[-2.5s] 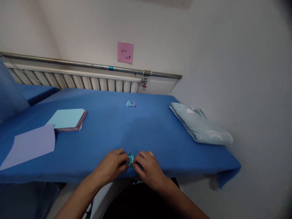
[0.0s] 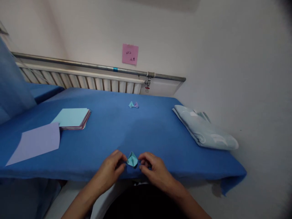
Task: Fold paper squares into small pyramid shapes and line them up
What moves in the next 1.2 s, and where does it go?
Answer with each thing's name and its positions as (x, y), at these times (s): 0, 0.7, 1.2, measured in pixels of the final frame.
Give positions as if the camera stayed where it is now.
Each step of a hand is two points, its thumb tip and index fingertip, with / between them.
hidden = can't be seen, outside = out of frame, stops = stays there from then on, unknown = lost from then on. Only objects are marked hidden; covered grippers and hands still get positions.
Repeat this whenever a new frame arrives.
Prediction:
teal folded paper pyramid: (132, 160) (136, 156) (146, 145)
left hand: (123, 164)/(127, 162) (127, 144)/(127, 143) (121, 147)/(122, 146)
right hand: (142, 165)/(137, 162) (141, 163)/(139, 166) (152, 149)/(151, 150)

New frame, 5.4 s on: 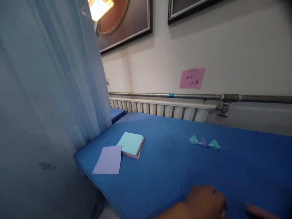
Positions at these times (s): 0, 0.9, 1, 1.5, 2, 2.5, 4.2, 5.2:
lavender paper square: (109, 159) (134, 172) (140, 174) outside outside outside outside outside

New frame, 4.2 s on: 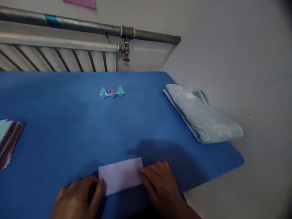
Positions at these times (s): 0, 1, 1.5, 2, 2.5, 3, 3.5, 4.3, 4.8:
lavender paper square: (121, 175) (121, 174) (121, 174) (121, 177) (120, 180) (114, 202) (114, 199) (115, 200) (113, 194)
right hand: (144, 172)/(137, 172) (141, 180)/(134, 176) (132, 218)/(127, 193) (143, 215)/(136, 196) (136, 167)/(131, 159) outside/(128, 216) (142, 207)/(136, 205) (143, 207)/(137, 204) (142, 196)/(140, 201)

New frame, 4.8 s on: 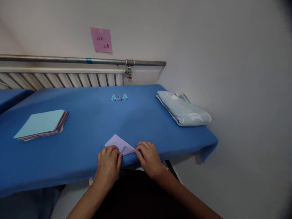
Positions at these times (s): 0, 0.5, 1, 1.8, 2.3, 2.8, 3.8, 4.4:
left hand: (120, 152)/(121, 153) (119, 150)/(119, 151) (119, 148)/(118, 151) (120, 149)/(116, 150) (120, 149)/(117, 151) (121, 155)/(123, 154) (124, 155)/(127, 154) (122, 153)/(123, 154)
right hand: (137, 149)/(136, 152) (136, 148)/(136, 151) (137, 147)/(136, 151) (141, 148)/(140, 150) (135, 153)/(131, 147) (140, 154)/(136, 151) (141, 150)/(139, 150) (141, 149)/(140, 151)

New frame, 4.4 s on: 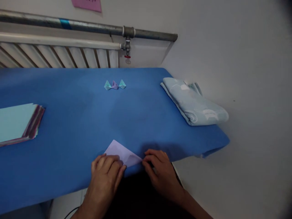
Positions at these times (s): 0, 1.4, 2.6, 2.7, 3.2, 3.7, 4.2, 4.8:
lavender paper square: (122, 154) (123, 154) (119, 159) (120, 163) (126, 194) (125, 170) (127, 167) (127, 162)
left hand: (122, 165)/(122, 166) (118, 164)/(125, 159) (117, 180)/(119, 170) (117, 182)/(119, 173) (119, 183)/(117, 182) (110, 177)/(124, 172) (118, 178)/(124, 174) (119, 173)/(122, 172)
right hand: (145, 160)/(143, 162) (147, 159)/(144, 160) (139, 174)/(131, 169) (137, 180)/(130, 178) (127, 175)/(127, 148) (129, 159)/(122, 150) (143, 175)/(138, 172) (143, 168)/(141, 170)

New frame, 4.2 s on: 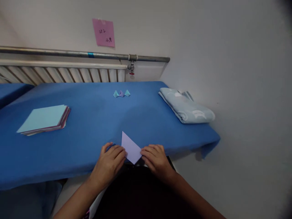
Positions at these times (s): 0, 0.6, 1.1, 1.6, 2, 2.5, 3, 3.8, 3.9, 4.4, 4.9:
lavender paper square: (131, 149) (130, 145) (130, 145) (130, 145) (130, 145) (129, 143) (130, 144) (130, 144) (130, 144) (129, 143) (128, 145)
left hand: (124, 156)/(128, 154) (125, 151)/(127, 152) (125, 150)/(126, 152) (126, 148)/(124, 151) (125, 148)/(124, 151) (127, 152)/(134, 151) (126, 152)/(134, 151) (127, 156)/(134, 151) (127, 157)/(134, 152) (127, 157)/(134, 152) (118, 162)/(125, 153)
right hand: (143, 156)/(139, 154) (143, 150)/(142, 153) (143, 149)/(144, 152) (144, 149)/(145, 153) (146, 150)/(145, 152) (145, 157)/(138, 153) (147, 151)/(142, 148) (145, 161)/(137, 151) (148, 161)/(139, 152) (142, 161)/(133, 150) (142, 159)/(132, 151)

